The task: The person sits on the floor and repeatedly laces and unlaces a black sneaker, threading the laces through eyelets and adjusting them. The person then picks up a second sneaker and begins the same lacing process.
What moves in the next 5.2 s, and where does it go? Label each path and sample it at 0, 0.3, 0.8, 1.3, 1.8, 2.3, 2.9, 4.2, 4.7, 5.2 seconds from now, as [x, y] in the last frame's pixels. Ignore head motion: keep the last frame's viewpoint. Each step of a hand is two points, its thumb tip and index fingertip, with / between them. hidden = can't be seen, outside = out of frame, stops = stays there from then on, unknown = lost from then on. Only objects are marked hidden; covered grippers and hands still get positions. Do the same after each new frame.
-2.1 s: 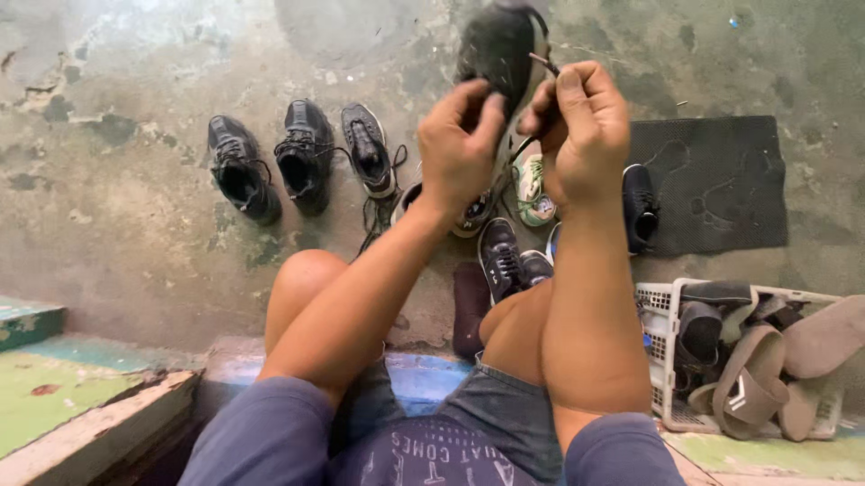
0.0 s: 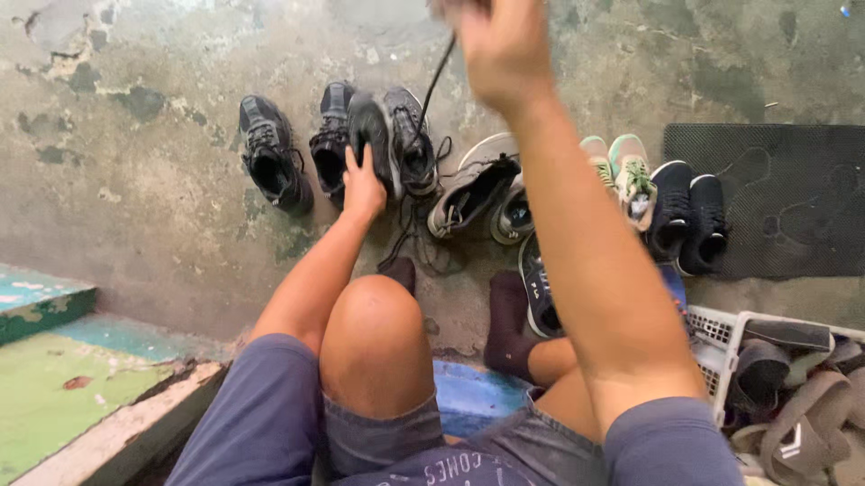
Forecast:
grey sneaker with pale green sole: [514, 209] [514, 209] [514, 209] [514, 209] [514, 209] [514, 209] [514, 209] [537, 178] [560, 141] [553, 146]
left hand: [371, 175]/[371, 141] [368, 172]/[367, 140] [375, 159]/[365, 127] [332, 329]/[324, 328] outside outside outside [493, 400]/[479, 383] [550, 248]/[530, 187] [502, 117]/[496, 84]
right hand: [466, 38]/[461, 36] [438, 187]/[427, 179] [406, 128]/[402, 120] [437, 177]/[440, 150] [502, 192]/[511, 182] [507, 190]/[516, 185] [500, 202]/[509, 198] [532, 185]/[554, 191] [578, 154]/[591, 154] [556, 171]/[543, 176]

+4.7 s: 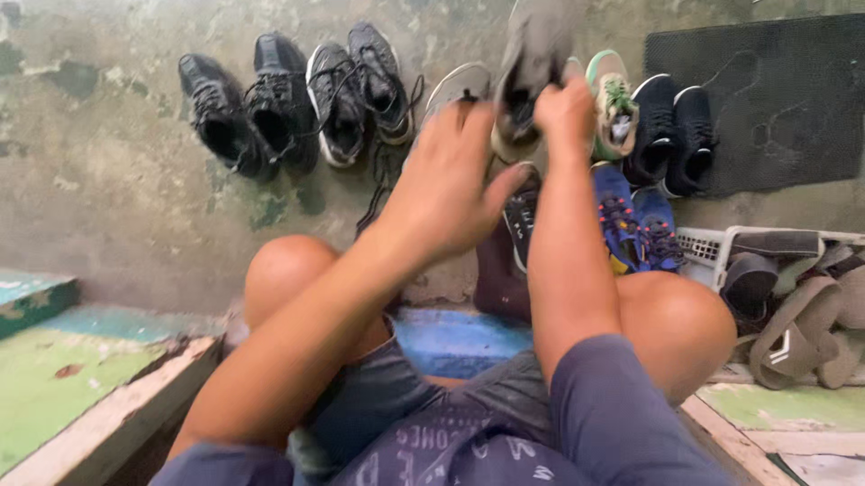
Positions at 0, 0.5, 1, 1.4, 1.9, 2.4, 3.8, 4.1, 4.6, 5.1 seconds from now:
grey sneaker with pale green sole: [532, 70] [487, 54] [485, 15] [506, 4] [574, 29] [576, 84] [615, 47] [641, 64] [654, 73] [665, 76]
dark grey shoelace: hidden [507, 162] [501, 166] [556, 130] [731, 33] [673, 134] [713, 131] [740, 172] [736, 180] [703, 172]
left hand: [520, 178]/[492, 113] [456, 39]/[446, 2] [464, 42]/outside [478, 66]/outside [522, 81]/[543, 32] [518, 114]/[533, 112] [503, 145]/[533, 17] [512, 167]/[556, 33] [517, 171]/[566, 34] [534, 153]/[583, 25]
right hand: [555, 85]/[570, 84] [533, 106]/[520, 113] [489, 169]/[490, 171] [556, 93]/[555, 94] [775, 46]/outside [648, 128]/[649, 95] [762, 40]/[791, 11] [830, 23]/[818, 51] [826, 43]/[844, 51] [784, 63]/[789, 66]

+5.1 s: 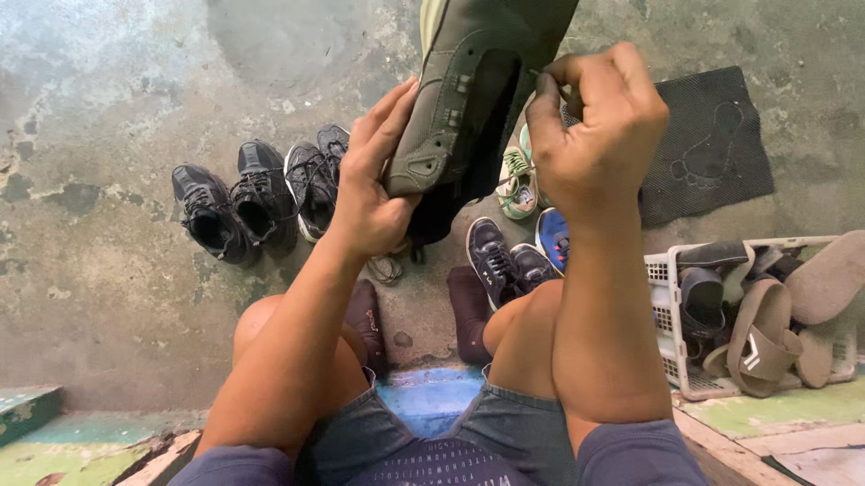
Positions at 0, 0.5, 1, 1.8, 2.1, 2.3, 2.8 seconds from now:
grey sneaker with pale green sole: [470, 108] [474, 108] [452, 113] [428, 128] [430, 151] [432, 147] [436, 129]
dark grey shoelace: [524, 167] [526, 146] [510, 91] [458, 113] [450, 134] [457, 133] [475, 124]
left hand: [421, 180]/[418, 87] [422, 182]/[420, 92] [458, 172]/[411, 77] [441, 114]/[432, 102] [431, 125]/[438, 121] [437, 133]/[445, 131] [454, 138]/[453, 118]
right hand: [550, 92]/[552, 92] [534, 66]/[535, 61] [488, 96]/[499, 60] [449, 123]/[454, 93] [445, 148]/[455, 121] [446, 146]/[455, 120] [459, 138]/[481, 93]

